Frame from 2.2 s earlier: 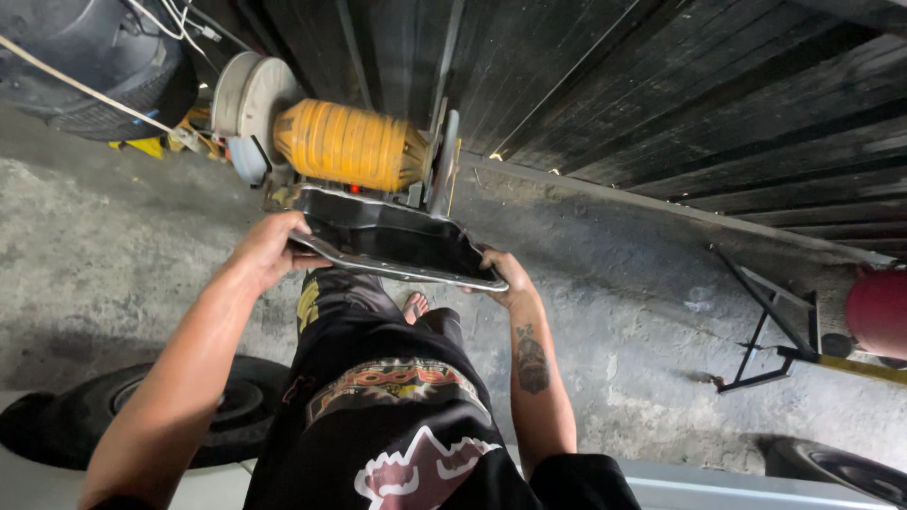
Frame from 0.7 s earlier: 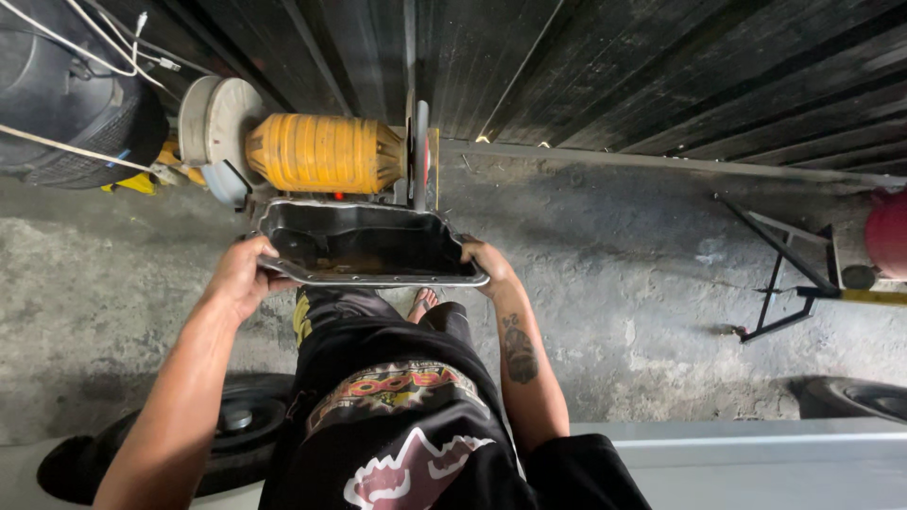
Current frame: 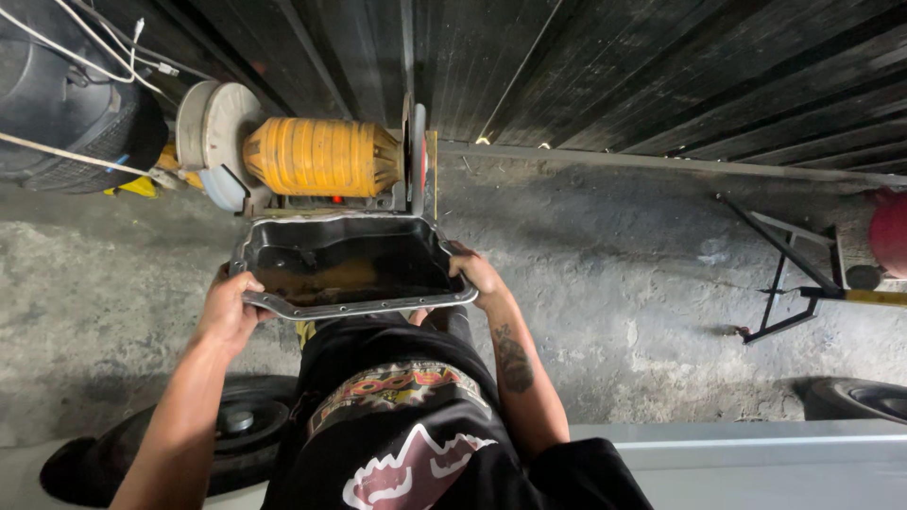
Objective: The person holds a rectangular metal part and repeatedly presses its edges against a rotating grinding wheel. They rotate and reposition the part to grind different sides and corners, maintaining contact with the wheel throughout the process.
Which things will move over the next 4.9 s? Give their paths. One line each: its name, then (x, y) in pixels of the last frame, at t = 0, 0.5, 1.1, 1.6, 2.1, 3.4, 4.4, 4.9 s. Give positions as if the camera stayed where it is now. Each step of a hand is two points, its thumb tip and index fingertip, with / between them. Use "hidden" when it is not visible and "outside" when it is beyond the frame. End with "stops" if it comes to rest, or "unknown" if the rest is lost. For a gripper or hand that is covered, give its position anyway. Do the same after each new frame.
black metal oil pan: (351, 266) (357, 260) (360, 253) (392, 259) (400, 257) (385, 236) (413, 242) (395, 250)
left hand: (257, 279)/(258, 276) (264, 273)/(265, 268) (265, 264)/(272, 260) (301, 269)/(298, 252) (308, 262)/(309, 254) (291, 222)/(301, 228) (326, 230)/(331, 238) (300, 254)/(307, 258)
right hand: (450, 271)/(436, 249) (455, 262)/(438, 241) (457, 263)/(441, 244) (485, 273)/(469, 254) (489, 271)/(475, 253) (478, 248)/(460, 246) (505, 256)/(486, 252) (489, 259)/(473, 249)

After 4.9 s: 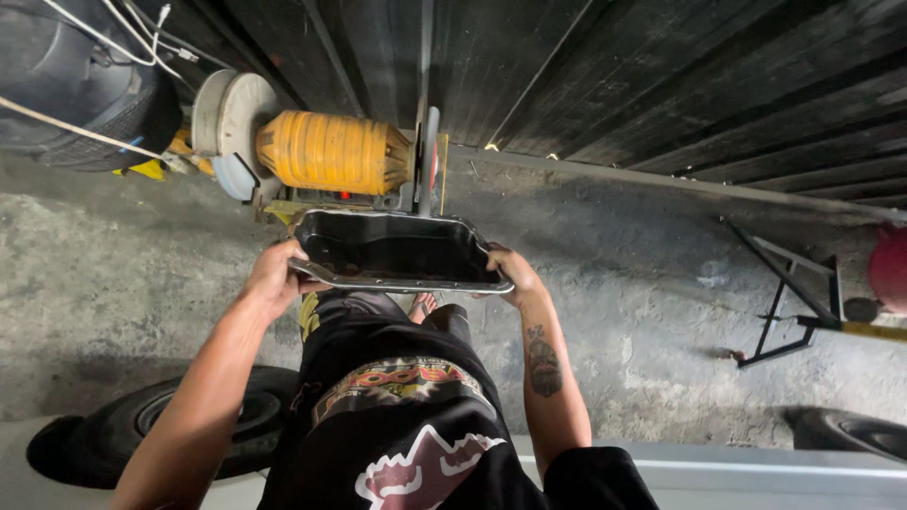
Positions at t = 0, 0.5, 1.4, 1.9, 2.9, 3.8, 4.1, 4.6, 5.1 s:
black metal oil pan: (397, 252) (395, 246) (404, 260) (394, 273) (402, 275) stops
left hand: (302, 252)/(309, 256) (300, 243)/(307, 251) (310, 267)/(312, 262) (305, 284)/(305, 261) (316, 288)/(318, 258) (320, 299)/(320, 256) (323, 299)/(322, 255) (328, 296)/(325, 252) (314, 316)/(307, 254)
right hand: (490, 265)/(473, 254) (490, 260)/(471, 250) (494, 275)/(481, 256) (483, 292)/(475, 261) (489, 296)/(486, 263) (489, 301)/(492, 265) (490, 299)/(491, 263) (495, 300)/(494, 267) (502, 312)/(513, 270)

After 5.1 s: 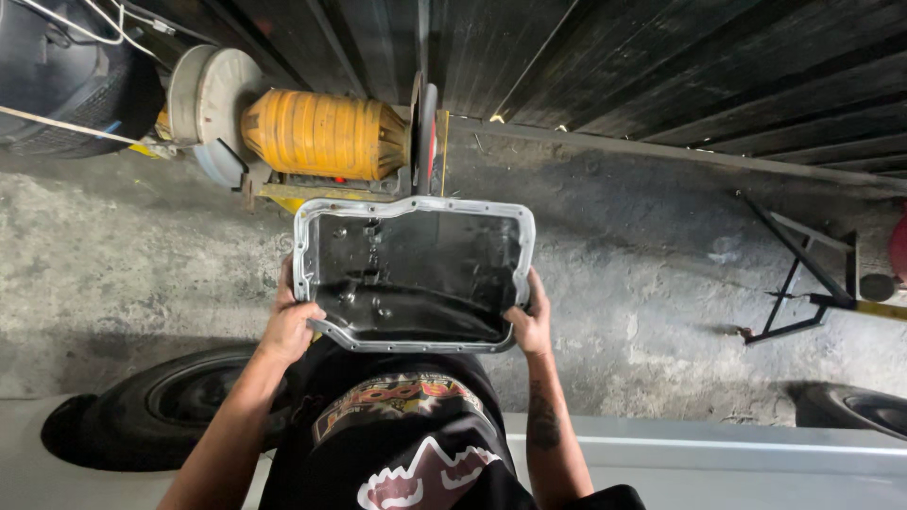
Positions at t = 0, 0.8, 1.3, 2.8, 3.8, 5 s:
black metal oil pan: (412, 275) (404, 278) (387, 270) (413, 234) (421, 225) (464, 241)
left hand: (317, 315)/(309, 248) (315, 298)/(305, 252) (275, 258)/(281, 252) (310, 203)/(338, 208) (322, 188)/(343, 197) (376, 199)/(398, 207)
right hand: (511, 309)/(524, 265) (496, 309)/(504, 264) (469, 271)/(478, 249) (503, 247)/(492, 245) (519, 232)/(506, 244) (559, 259)/(544, 268)

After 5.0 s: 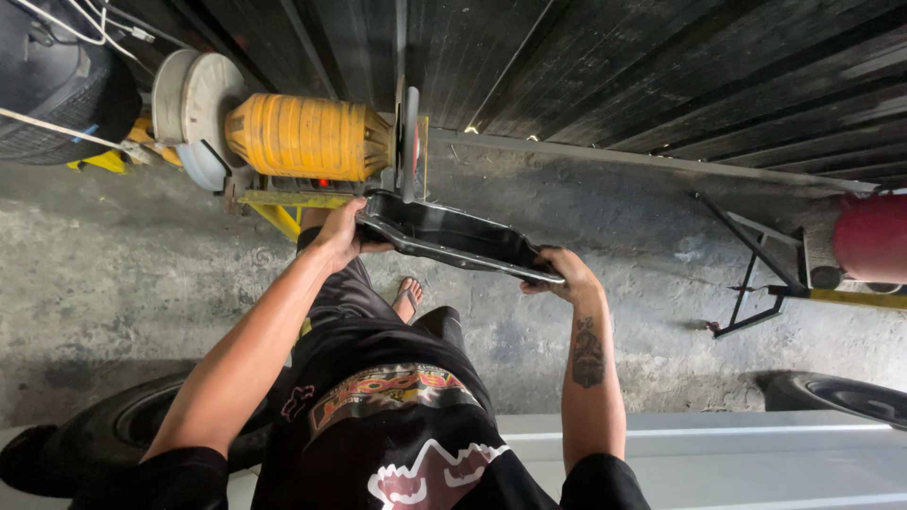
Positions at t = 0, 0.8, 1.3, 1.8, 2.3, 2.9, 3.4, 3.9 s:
black metal oil pan: (451, 238) (443, 242) (410, 241) (407, 245) (404, 244) (394, 242) (395, 243) (404, 241)
left hand: (363, 199)/(384, 207) (346, 211)/(362, 212) (309, 214)/(328, 214) (304, 222)/(326, 222) (300, 222)/(318, 220) (292, 219)/(302, 209) (293, 219)/(302, 211) (304, 221)/(312, 210)
right hand: (542, 252)/(528, 262) (530, 257)/(517, 249) (501, 258)/(488, 248) (500, 264)/(496, 243) (497, 265)/(486, 244) (489, 266)/(482, 244) (490, 269)/(477, 249) (495, 264)/(483, 245)

